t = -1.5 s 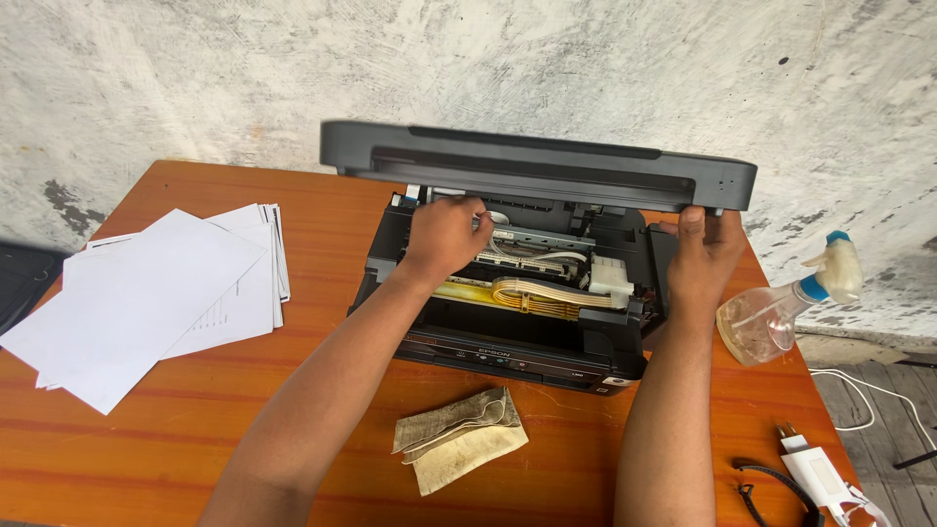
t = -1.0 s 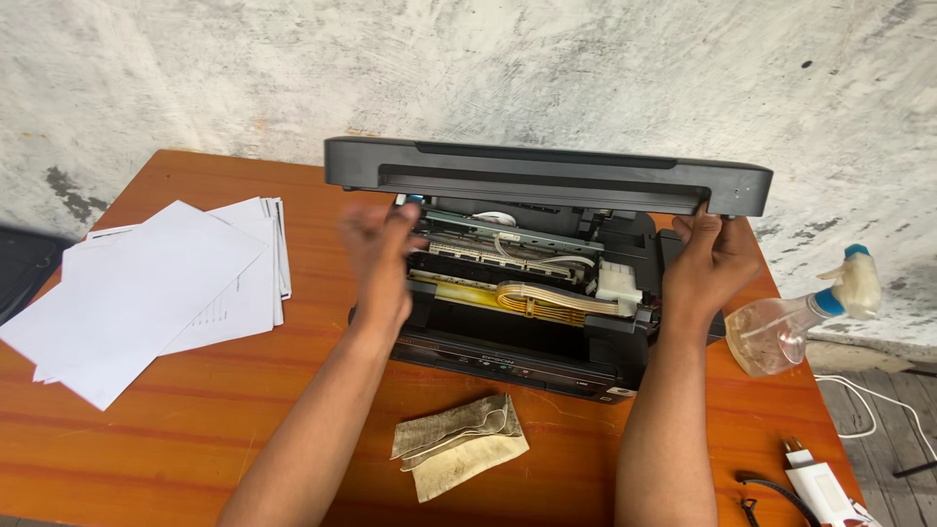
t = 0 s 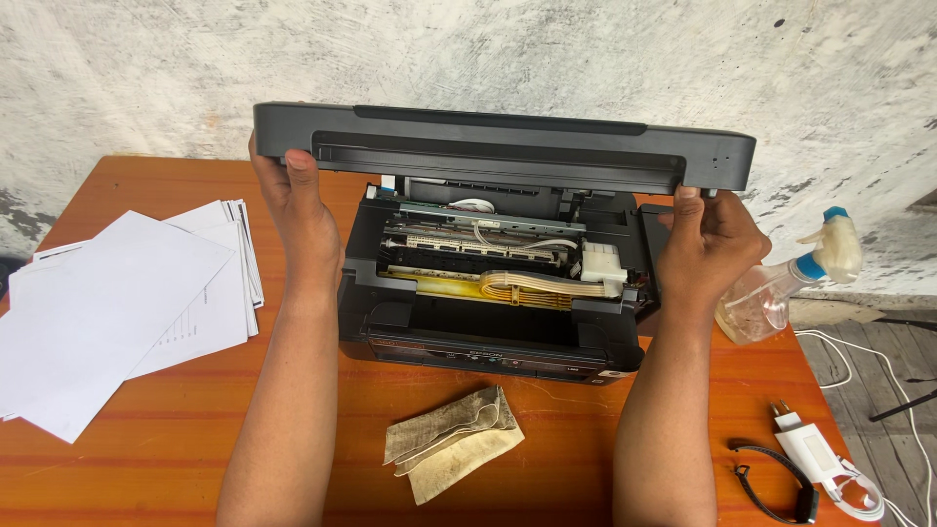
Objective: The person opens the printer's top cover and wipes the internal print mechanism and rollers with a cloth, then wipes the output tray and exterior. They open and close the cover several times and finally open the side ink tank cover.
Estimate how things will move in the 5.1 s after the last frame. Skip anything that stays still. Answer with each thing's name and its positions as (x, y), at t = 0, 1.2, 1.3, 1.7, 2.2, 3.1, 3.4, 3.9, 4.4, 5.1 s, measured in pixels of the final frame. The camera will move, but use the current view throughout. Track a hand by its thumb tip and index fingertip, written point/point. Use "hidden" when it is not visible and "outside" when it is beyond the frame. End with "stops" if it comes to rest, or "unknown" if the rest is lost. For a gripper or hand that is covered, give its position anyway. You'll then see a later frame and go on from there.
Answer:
dark gray printer top cover: (504, 145) (505, 158) (519, 160) (513, 159) (511, 170) (509, 152) stops
right hand: (689, 177)/(681, 195) (681, 201)/(694, 153) (686, 188)/(687, 145) (676, 190)/(674, 165) (675, 207)/(688, 160) (723, 207)/(703, 149) (712, 215)/(690, 154) (713, 205)/(688, 188) (525, 288)/(527, 254) (465, 249)/(471, 232)

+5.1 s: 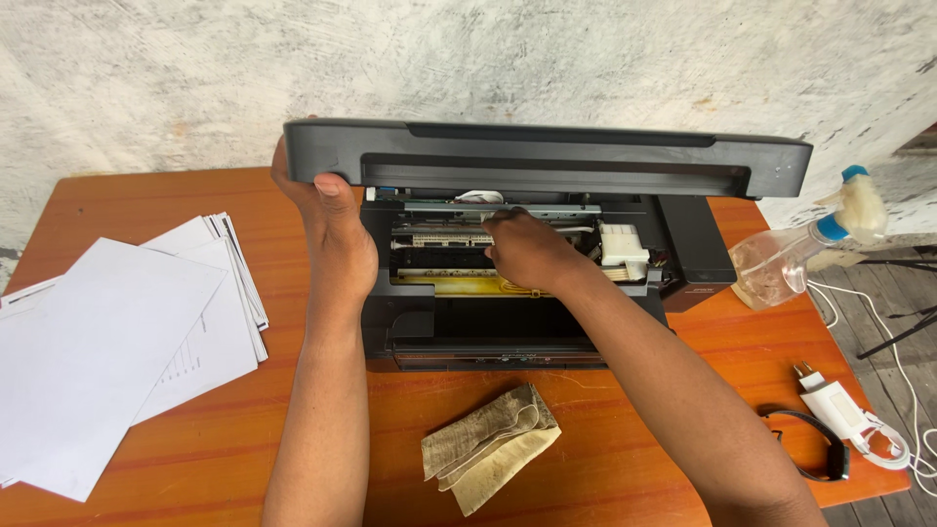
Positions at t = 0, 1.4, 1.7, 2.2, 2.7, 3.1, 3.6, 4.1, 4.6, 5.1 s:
dark gray printer top cover: (549, 157) (541, 161) (527, 157) (525, 164) (522, 170) (526, 170) (531, 170) stops
left hand: (320, 188)/(292, 128) (317, 189)/(292, 135) (321, 178)/(289, 131) (310, 193)/(280, 140) (366, 181)/(278, 145) (372, 193)/(285, 147) stops
right hand: (485, 251)/(487, 232) (554, 287)/(545, 247) (675, 290)/(668, 262) (661, 286)/(652, 260) (653, 286)/(651, 264) (613, 295)/(611, 268) (558, 287)/(556, 268) (555, 280)/(553, 256) (568, 263)/(569, 241) (598, 261)/(602, 243)

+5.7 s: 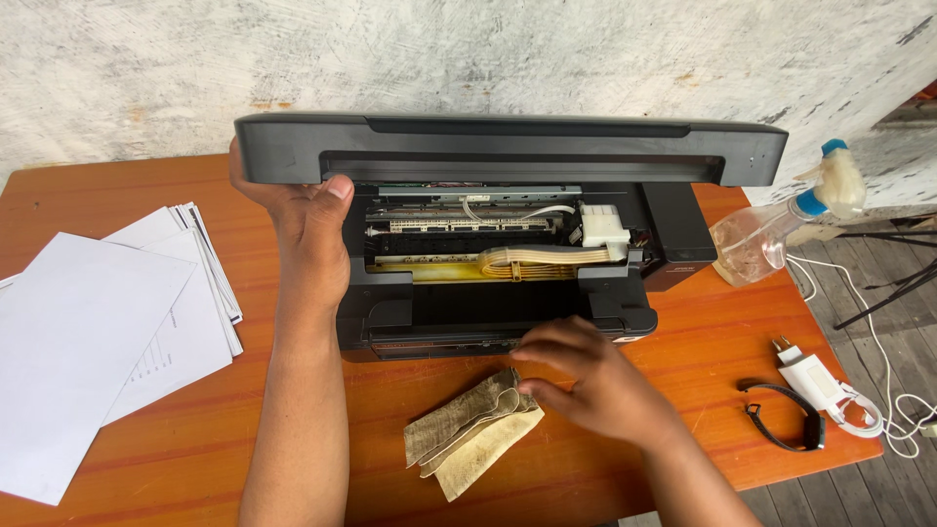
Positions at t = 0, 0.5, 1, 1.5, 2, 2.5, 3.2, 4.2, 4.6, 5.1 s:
dark gray printer top cover: (514, 149) (508, 147) (493, 153) (481, 153) (477, 155) (479, 154) (476, 153) (482, 158) (491, 156) (505, 152)
stained beige folded cloth: (471, 432) (458, 429) (546, 382) (691, 262) (728, 265) (683, 261) (675, 249) (679, 242) (681, 349) (679, 376)
left hand: (341, 180)/(243, 137) (341, 175)/(240, 138) (343, 182)/(252, 143) (341, 189)/(248, 147) (337, 189)/(244, 151) (338, 190)/(249, 150) (301, 175)/(245, 136) (321, 163)/(226, 140) (326, 170)/(230, 144) (341, 167)/(246, 140)
right hand: (524, 393)/(521, 359) (479, 476)/(451, 399) (570, 403)/(583, 382) (713, 291)/(677, 245) (751, 303)/(721, 247) (692, 286)/(664, 249) (698, 272)/(674, 241) (705, 260)/(663, 233) (691, 355)/(668, 327) (697, 292)/(709, 250)

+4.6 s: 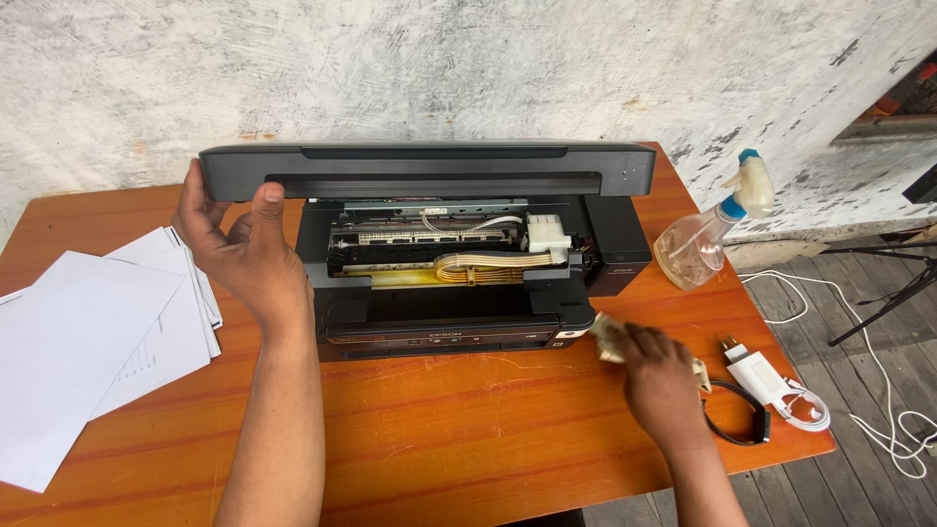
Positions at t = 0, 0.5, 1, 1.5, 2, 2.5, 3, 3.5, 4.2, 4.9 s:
dark gray printer top cover: (429, 170) (440, 166) (437, 168) (438, 172) (435, 170) (445, 172) stops
stained beige folded cloth: (627, 346) (617, 368) (617, 368) (617, 368) (617, 368) (635, 363) (649, 372) (614, 358) (556, 394) (578, 423)
left hand: (279, 183)/(202, 164) (292, 180)/(216, 160) (289, 180)/(215, 162) (295, 185)/(213, 165) (290, 182)/(210, 161) (298, 191)/(212, 165) (301, 195)/(217, 169) (299, 202)/(218, 177) (304, 207)/(229, 183) (287, 190)/(244, 152)
right hand: (638, 352)/(616, 326) (627, 288)/(633, 249) (600, 247)/(585, 215) (548, 215)/(555, 208) (542, 253)/(547, 217) (618, 400)/(605, 366) (602, 389)/(591, 344) (629, 383)/(626, 348) (562, 411)/(536, 372) (670, 167)/(629, 142)

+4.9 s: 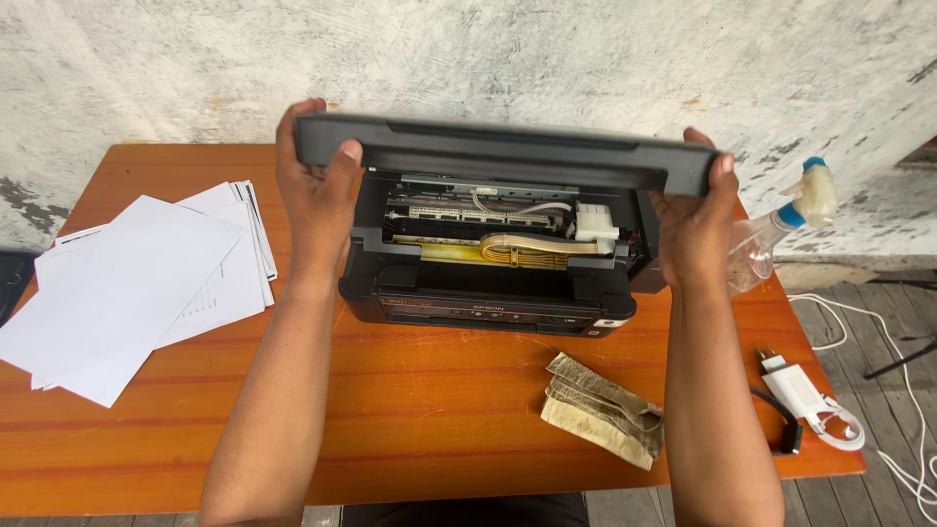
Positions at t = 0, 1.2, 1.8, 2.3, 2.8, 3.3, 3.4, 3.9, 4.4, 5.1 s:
dark gray printer top cover: (507, 152) (509, 161) (498, 128) (498, 164) (501, 164) (503, 160) (509, 152) (513, 115) (518, 118) (512, 165)
left hand: (355, 148)/(318, 108) (360, 171)/(320, 116) (327, 100)/(313, 85) (338, 180)/(324, 149) (341, 184)/(328, 146) (339, 171)/(332, 145) (331, 140)/(329, 125) (305, 55)/(314, 62) (302, 63)/(328, 77) (321, 135)/(338, 131)
right hand: (732, 162)/(689, 136) (690, 179)/(686, 151) (698, 120)/(682, 118) (682, 209)/(688, 172) (676, 213)/(684, 173) (690, 216)/(689, 169) (726, 210)/(696, 153) (612, 180)/(617, 166) (614, 156)/(612, 150) (604, 181)/(614, 140)

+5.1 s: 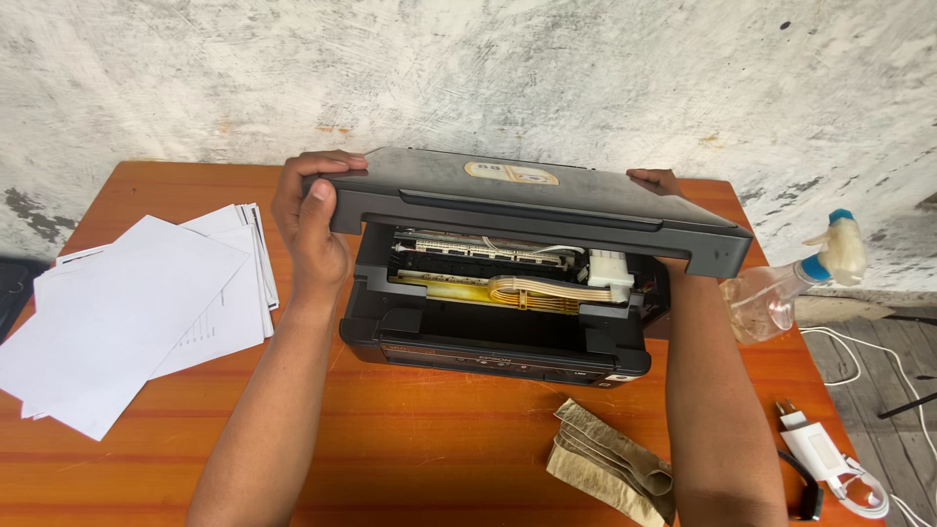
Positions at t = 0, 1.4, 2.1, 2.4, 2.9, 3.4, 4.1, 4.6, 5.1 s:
dark gray printer top cover: (527, 203) (503, 203) (449, 160) (456, 174) (478, 171) (513, 179) (543, 187) (537, 204) (522, 204)
left hand: (325, 179)/(344, 171) (380, 238)/(271, 189) (350, 158)/(276, 136) (360, 163)/(293, 134) (351, 160)/(288, 118) (301, 174)/(303, 128) (324, 179)/(317, 138) (350, 213)/(325, 160) (351, 238)/(330, 179)
right hand: (623, 217)/(634, 173) (660, 258)/(694, 212) (636, 260)/(643, 236) (639, 261)/(651, 224) (621, 205)/(637, 178) (639, 190)/(637, 175) (642, 202)/(652, 173) (634, 210)/(649, 175) (688, 195)/(677, 175)

